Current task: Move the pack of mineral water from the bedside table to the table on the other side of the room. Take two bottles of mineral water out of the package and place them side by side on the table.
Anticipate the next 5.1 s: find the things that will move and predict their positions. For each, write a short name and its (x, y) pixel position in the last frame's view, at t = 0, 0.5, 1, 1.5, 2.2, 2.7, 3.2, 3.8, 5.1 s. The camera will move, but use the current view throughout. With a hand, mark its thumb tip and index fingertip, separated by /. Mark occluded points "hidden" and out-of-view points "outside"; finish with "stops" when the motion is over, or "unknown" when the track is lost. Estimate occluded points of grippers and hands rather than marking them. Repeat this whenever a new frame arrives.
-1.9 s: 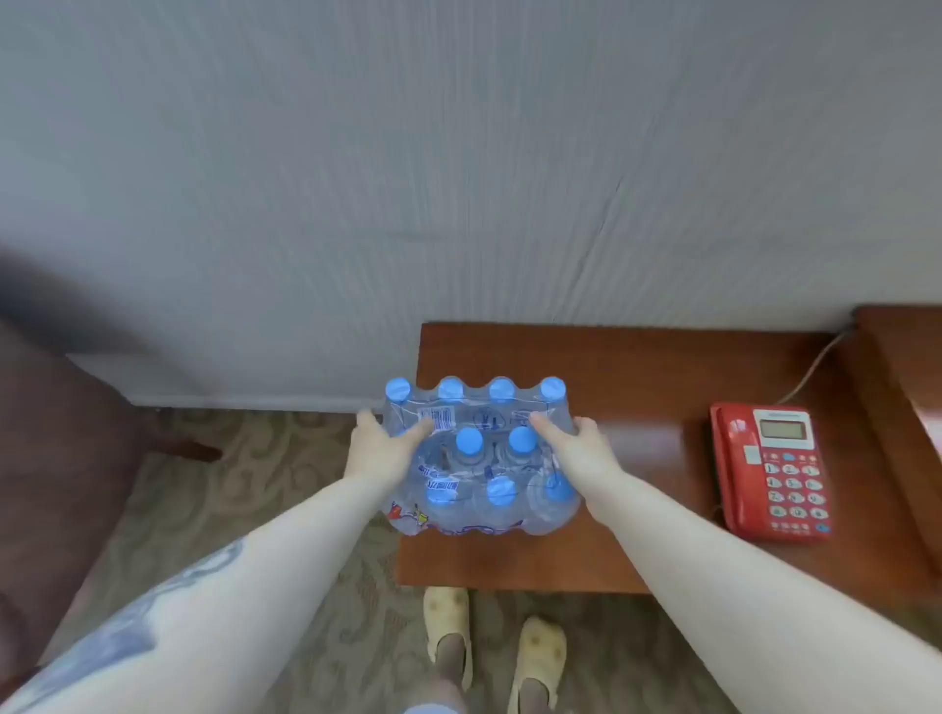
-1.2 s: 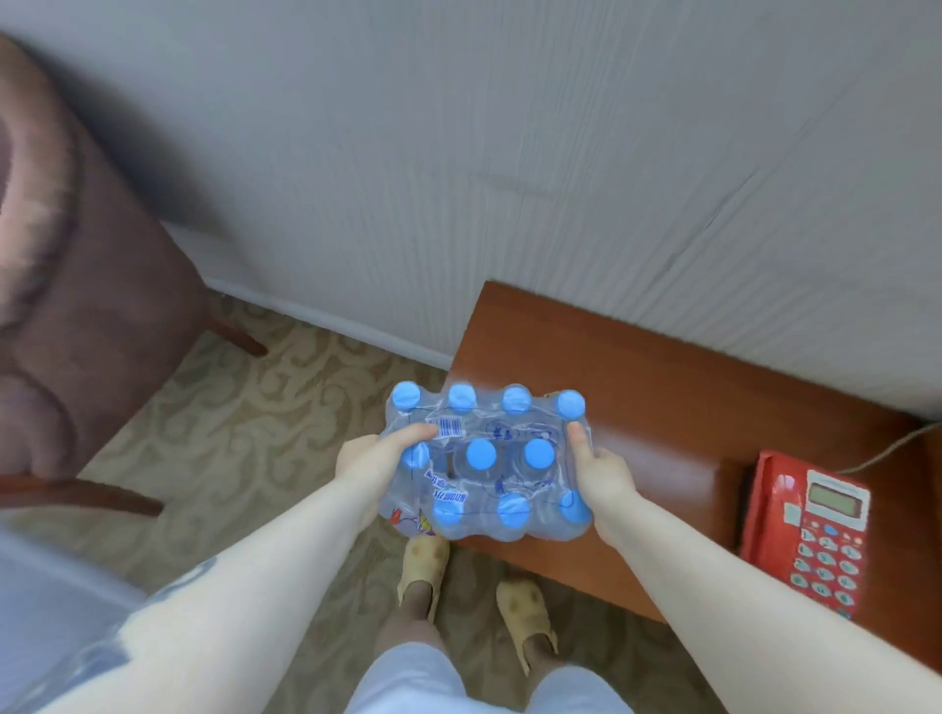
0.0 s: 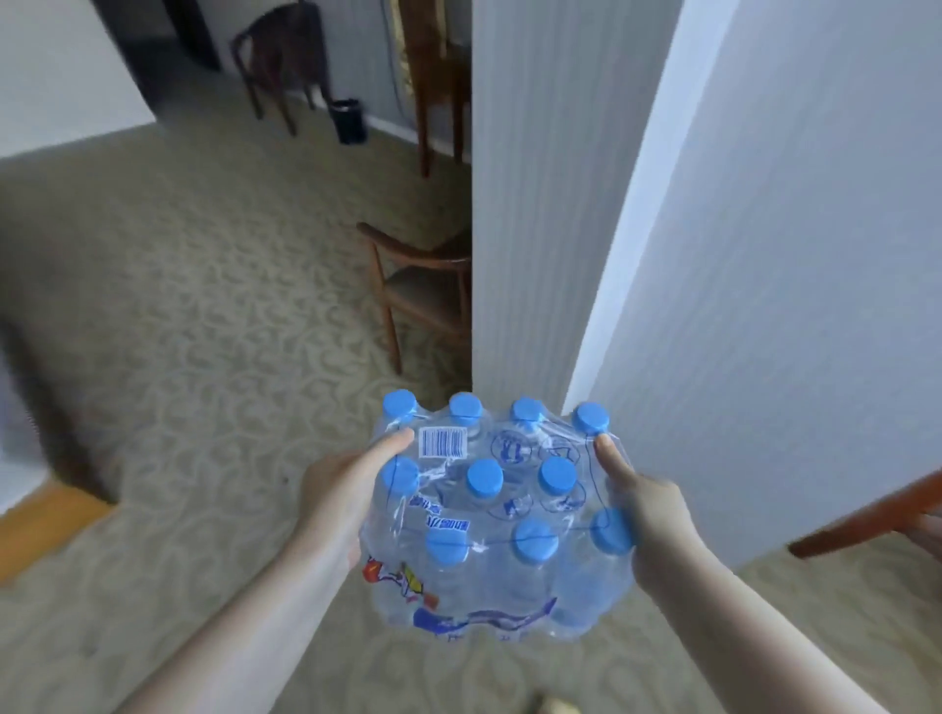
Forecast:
shrink-wrapped pack of water bottles: (497, 518) (361, 388) (277, 276) (280, 199) (327, 139) (379, 103) (421, 79) (451, 58) (452, 71)
water bottle with blue cap: (484, 504) (295, 311) (199, 187) (215, 110) (282, 57) (346, 30) (396, 14) (433, 1) (438, 7)
water bottle with blue cap: (552, 502) (337, 296) (231, 180) (239, 104) (299, 55) (360, 28) (408, 12) outside (446, 7)
left hand: (421, 437)/(410, 457) (233, 263)/(229, 296) (148, 142)/(152, 172) (183, 89)/(163, 102) (268, 35)/(272, 49) (333, 13)/(336, 28) outside/(390, 7) outside (441, 5)/(444, 2)
right hand: (591, 435)/(596, 493) (363, 255)/(370, 289) (241, 142)/(273, 177) (250, 79)/(264, 108) (308, 32)/(314, 53) (370, 8)/(372, 21) outside/(419, 9) outside (444, 5)/(448, 1)

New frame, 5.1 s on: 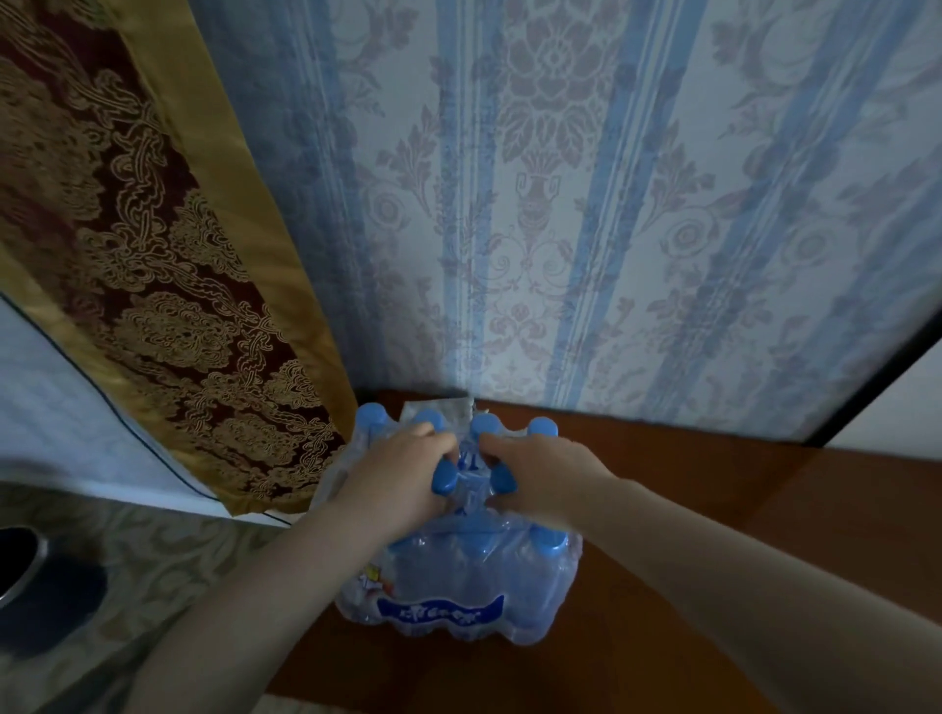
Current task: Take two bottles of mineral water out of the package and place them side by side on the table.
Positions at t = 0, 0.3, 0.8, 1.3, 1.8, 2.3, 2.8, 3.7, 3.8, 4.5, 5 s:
water bottle with blue cap: (446, 508) (444, 513) (426, 485) (415, 383) (555, 276) (701, 367) (693, 414) (680, 411) (686, 408) (723, 391) (721, 387)
water bottle with blue cap: (500, 508) (495, 512) (487, 492) (503, 402) (659, 282) (784, 376) (747, 420) (747, 426) (753, 423) (771, 394) (771, 393)
left hand: (459, 491)/(456, 458) (458, 503)/(444, 470) (454, 433)/(420, 423) (457, 264)/(411, 271) (610, 124)/(562, 123) (757, 288)/(713, 284) (706, 372)/(688, 368) (704, 387)/(679, 372) (715, 385)/(690, 370) (741, 370)/(731, 349) (746, 370)/(721, 346)
right hand: (484, 496)/(483, 456) (465, 493)/(486, 452) (456, 435)/(485, 416) (477, 299)/(518, 299) (639, 131)/(688, 140) (775, 281)/(823, 287) (738, 367)/(767, 371) (743, 397)/(778, 390) (752, 393)/(784, 386) (786, 364)/(775, 344) (783, 365)/(785, 345)

